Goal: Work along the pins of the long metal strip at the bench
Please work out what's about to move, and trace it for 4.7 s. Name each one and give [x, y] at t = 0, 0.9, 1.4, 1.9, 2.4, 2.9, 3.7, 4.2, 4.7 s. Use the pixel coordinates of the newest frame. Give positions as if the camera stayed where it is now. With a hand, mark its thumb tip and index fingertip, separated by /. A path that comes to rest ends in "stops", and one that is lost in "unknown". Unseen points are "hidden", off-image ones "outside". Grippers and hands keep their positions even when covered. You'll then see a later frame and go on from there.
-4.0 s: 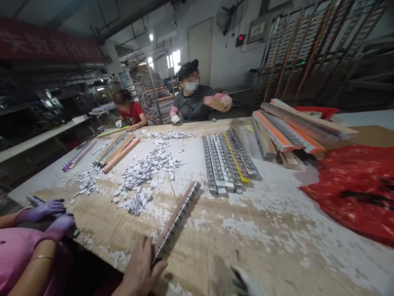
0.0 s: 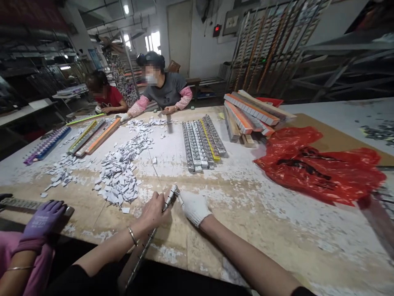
long pinkish-brown metal strip with pins: [150, 234] [151, 226] [151, 226] [151, 226] [151, 226] [150, 229] [150, 233] stops
small white-handled hand tool: [179, 198] [186, 201] [179, 199] [177, 231] [177, 227] [171, 200] [182, 208] [171, 209] [176, 247]
small flat white piece: hidden [154, 161] [160, 181] [168, 221] [170, 222] hidden hidden hidden hidden
small flat white piece: hidden hidden hidden hidden hidden hidden hidden [163, 201] [165, 242]
left hand: [166, 208]/[164, 204] [155, 166]/[154, 165] [153, 180]/[157, 181] [166, 220]/[164, 225] [166, 214]/[169, 218] [163, 204]/[160, 202] [143, 182]/[145, 182] [161, 203]/[160, 202] [166, 235]/[161, 238]
right hand: [182, 197]/[182, 199] [186, 206]/[185, 198] [178, 197]/[175, 188] [173, 227]/[170, 231] [174, 220]/[176, 229] [174, 200]/[174, 201] [184, 215]/[181, 203] [170, 209]/[166, 207] [169, 238]/[171, 247]

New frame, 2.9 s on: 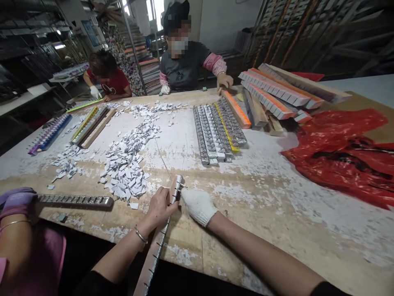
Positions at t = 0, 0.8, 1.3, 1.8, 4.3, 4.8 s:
small white-handled hand tool: [183, 196] [196, 207] [186, 213] [195, 257] [197, 247] [188, 233]
small flat white piece: hidden hidden [178, 204] [182, 252] [188, 240] [179, 226]
left hand: [174, 202]/[171, 199] [150, 176]/[153, 177] [176, 207]/[173, 204] [184, 249]/[177, 247] [188, 246]/[180, 247] [172, 224]/[174, 224]
right hand: [187, 196]/[186, 197] [199, 215]/[195, 201] [186, 213]/[180, 209] [186, 248]/[188, 255] [190, 248]/[195, 248] [185, 227]/[186, 233]

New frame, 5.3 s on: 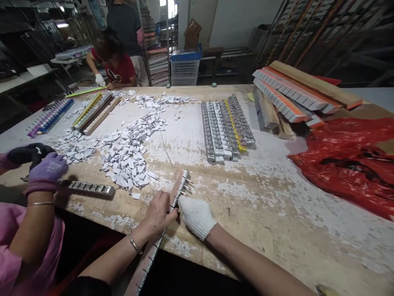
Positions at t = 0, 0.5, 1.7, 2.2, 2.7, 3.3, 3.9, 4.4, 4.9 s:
small white-handled hand tool: [181, 206] [197, 206] [189, 223] [181, 207] [195, 201] [188, 219] [198, 240] [188, 207] [180, 202]
small flat white piece: hidden hidden hidden hidden hidden [181, 212] [185, 233] hidden hidden
left hand: [174, 209]/[171, 205] [149, 178]/[156, 180] [178, 215]/[177, 210] [174, 213]/[170, 208] [147, 182]/[152, 184] [181, 211]/[178, 211] [183, 229]/[177, 231] [177, 208]/[170, 200] [176, 210]/[170, 205]
right hand: [184, 207]/[183, 206] [198, 212]/[194, 203] [187, 219]/[189, 224] [184, 211]/[183, 209] [195, 206]/[193, 198] [184, 218]/[177, 210] [190, 233]/[194, 246] [188, 208]/[188, 211] [183, 206]/[182, 203]

